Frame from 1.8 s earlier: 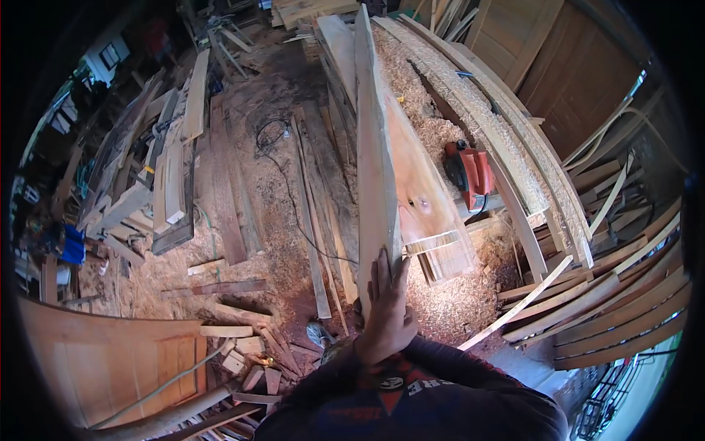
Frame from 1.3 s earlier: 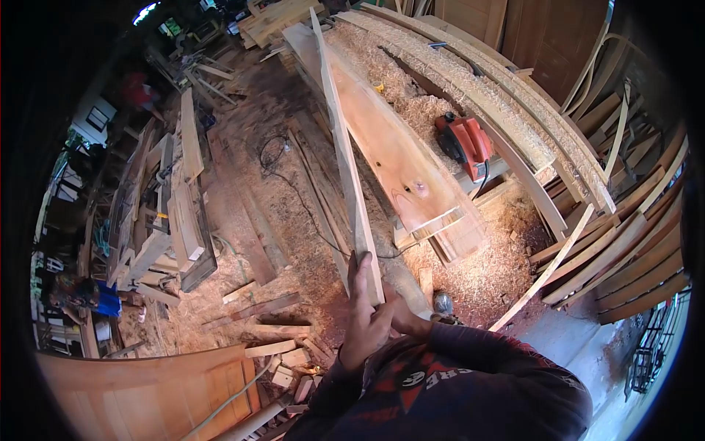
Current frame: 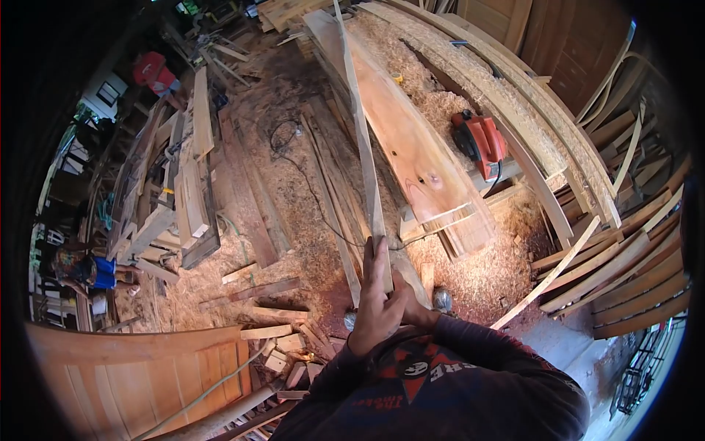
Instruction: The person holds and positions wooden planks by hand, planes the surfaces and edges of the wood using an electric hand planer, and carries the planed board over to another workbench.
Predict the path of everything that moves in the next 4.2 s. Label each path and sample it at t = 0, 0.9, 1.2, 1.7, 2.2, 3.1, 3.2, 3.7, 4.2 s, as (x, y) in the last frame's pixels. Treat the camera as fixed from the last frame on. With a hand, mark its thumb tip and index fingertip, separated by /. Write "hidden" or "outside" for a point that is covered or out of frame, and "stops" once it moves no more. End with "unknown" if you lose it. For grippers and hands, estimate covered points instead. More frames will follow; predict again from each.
long pale wooden plank: (366, 154) (364, 151) (364, 151) (365, 153) (365, 150) (365, 150) (365, 151) (365, 153) (358, 166)
right hand: (388, 277)/(382, 267) (392, 271)/(376, 268) (391, 273)/(377, 272) (396, 269)/(378, 270) (395, 269)/(377, 270) (395, 269)/(378, 270) (395, 271)/(379, 269) (395, 267)/(374, 270) (399, 268)/(380, 288)

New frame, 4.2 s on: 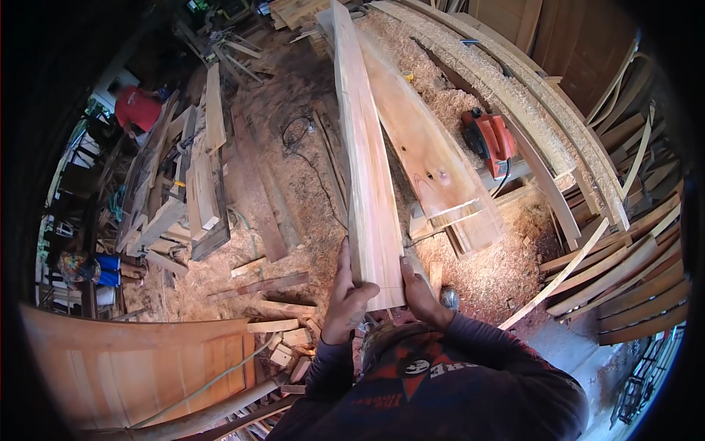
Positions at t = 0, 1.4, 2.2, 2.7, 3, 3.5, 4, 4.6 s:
long pale wooden plank: (367, 160) (382, 142) (385, 131) (367, 143) (364, 141) (352, 140) (390, 137) (416, 153)
left hand: (373, 290)/(351, 242) (406, 258)/(395, 237) (409, 244)/(419, 234) (376, 250)/(405, 233) (367, 241)/(398, 214) (339, 242)/(365, 209) (400, 233)/(417, 222) (444, 254)/(444, 252)
right hand: (405, 261)/(386, 281) (469, 256)/(459, 255) (465, 291)/(464, 236) (411, 308)/(414, 249) (403, 305)/(406, 234) (361, 288)/(379, 221) (458, 283)/(465, 228) (535, 185)/(534, 189)

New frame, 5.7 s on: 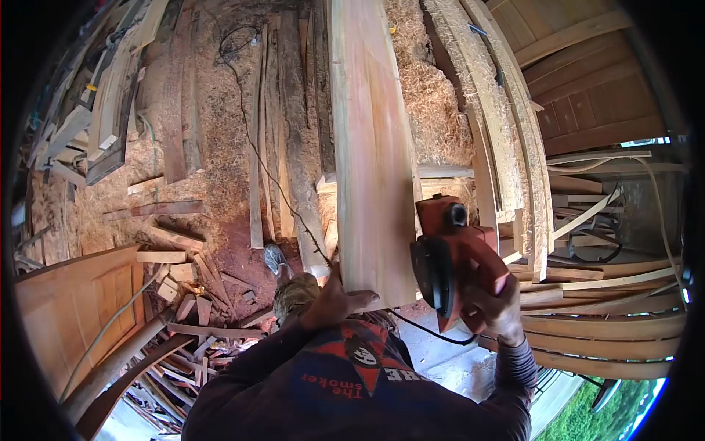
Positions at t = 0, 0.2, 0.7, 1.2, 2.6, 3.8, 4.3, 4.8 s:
long pale wooden plank: (370, 138) (370, 124) (352, 70) (356, 77) (362, 90) stops
orange electric hand planer: (455, 259) (419, 210) (375, 46) (385, 159) (393, 114) (386, 72) (425, 213) (398, 46)
black power cord: (314, 243) (314, 243) (314, 243) (314, 243) (329, 284) (263, 215) (318, 251) (323, 216)
left hand: (373, 295)/(359, 263) (369, 300)/(356, 265) (364, 294)/(355, 266) (362, 308)/(358, 277) (359, 320)/(367, 309) (261, 221)/(263, 203) (333, 240)/(330, 210) (340, 240)/(322, 198)
right hand: (472, 289)/(471, 258) (438, 245)/(439, 228) (387, 27)/(387, 28) (403, 141)/(404, 145) (396, 90)/(392, 87) (386, 51)/(386, 56) (433, 275)/(427, 248) (403, 42)/(407, 49)

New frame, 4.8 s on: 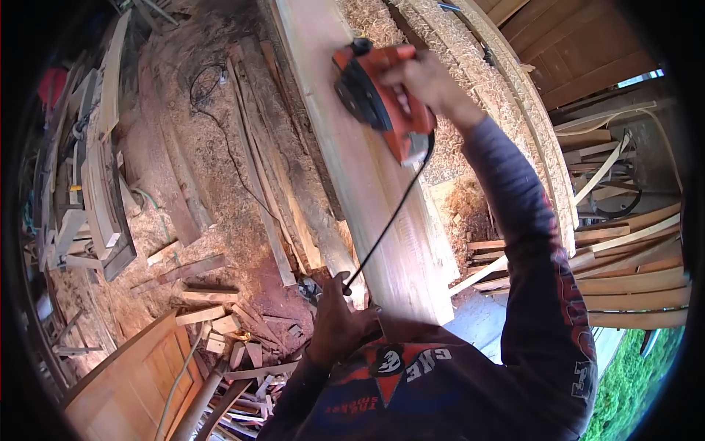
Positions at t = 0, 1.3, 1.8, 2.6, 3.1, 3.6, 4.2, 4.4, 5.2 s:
orange electric hand planer: (383, 97) (384, 176) (341, 72) (337, 258) (295, 27) (349, 184) (355, 137) (319, 35) (410, 265)
black power cord: (350, 281) (361, 312) (283, 283) (237, 315) (216, 201) (239, 239) (237, 227) (228, 176) (317, 255)
left hand: (375, 311)/(346, 275) (377, 327)/(363, 304) (285, 301)/(269, 280) (227, 319)/(220, 307) (199, 206)/(194, 196) (227, 233)/(228, 225) (230, 222)/(232, 214) (218, 159)/(220, 151) (304, 205)/(306, 204)
right hand: (385, 78)/(392, 84) (399, 173)/(400, 172) (334, 48)/(338, 52) (350, 263)/(340, 222) (285, 6)/(285, 9) (353, 217)/(355, 197) (364, 163)/(366, 157) (314, 26)/(320, 35) (398, 308)/(408, 303)

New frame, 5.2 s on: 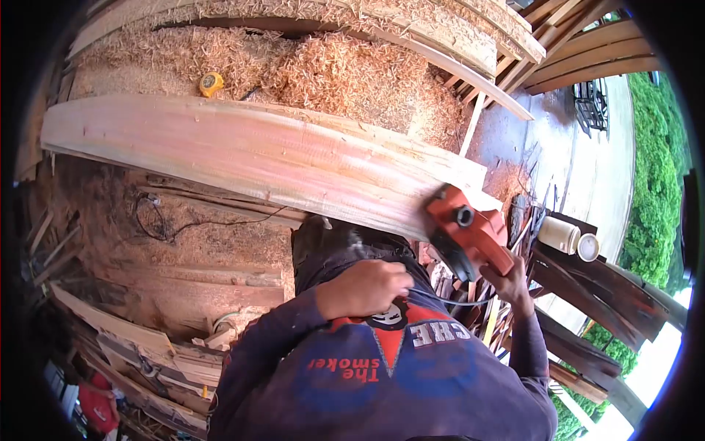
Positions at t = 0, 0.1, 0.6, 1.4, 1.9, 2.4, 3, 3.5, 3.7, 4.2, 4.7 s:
orange electric hand planer: (466, 232) (475, 233) (386, 158) (177, 96) (488, 206) (440, 180) (249, 132) (128, 115) (100, 113) (72, 121) (269, 130)
black power cord: (424, 293) (431, 289) (361, 266) (259, 241) (459, 261) (432, 262) (278, 268) (172, 214) (170, 190) (106, 201) (170, 205)
left hand: (400, 292)/(398, 288) (410, 290)/(408, 285) (335, 268)/(337, 263) (255, 253)/(255, 243) (431, 271)/(444, 260) (406, 268)/(416, 259) (259, 281)/(263, 265) (163, 208)/(152, 174) (168, 198)/(160, 165) (100, 200)/(100, 197) (170, 187)/(161, 193)
right hand: (482, 268)/(483, 256) (490, 270)/(492, 258) (416, 202)/(413, 182) (142, 129)/(143, 123) (513, 237)/(512, 227) (472, 218)/(472, 205) (269, 159)/(270, 140) (130, 129)/(138, 113) (106, 122)/(104, 115) (64, 124)/(64, 124) (284, 156)/(288, 139)

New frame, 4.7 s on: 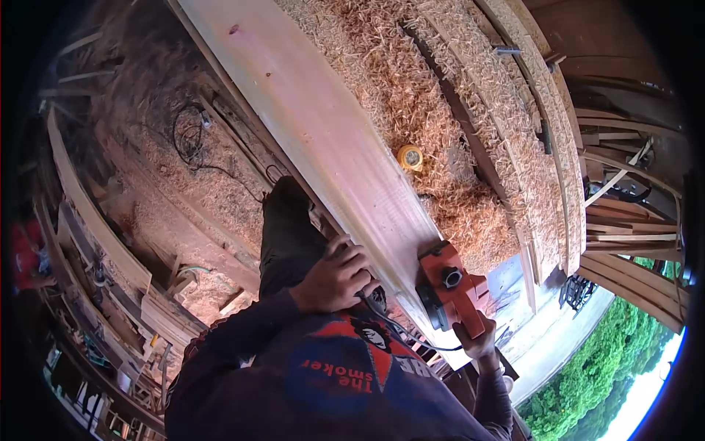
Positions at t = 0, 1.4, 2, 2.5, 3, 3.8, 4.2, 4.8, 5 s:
orange electric hand planer: (452, 289) hidden (410, 208) (282, 35) outside (264, 83) outside (299, 132) (376, 253)
black power cord: (374, 309) hidden (299, 229) (187, 149) (140, 104) (203, 160) (159, 104) (191, 136) (191, 136)

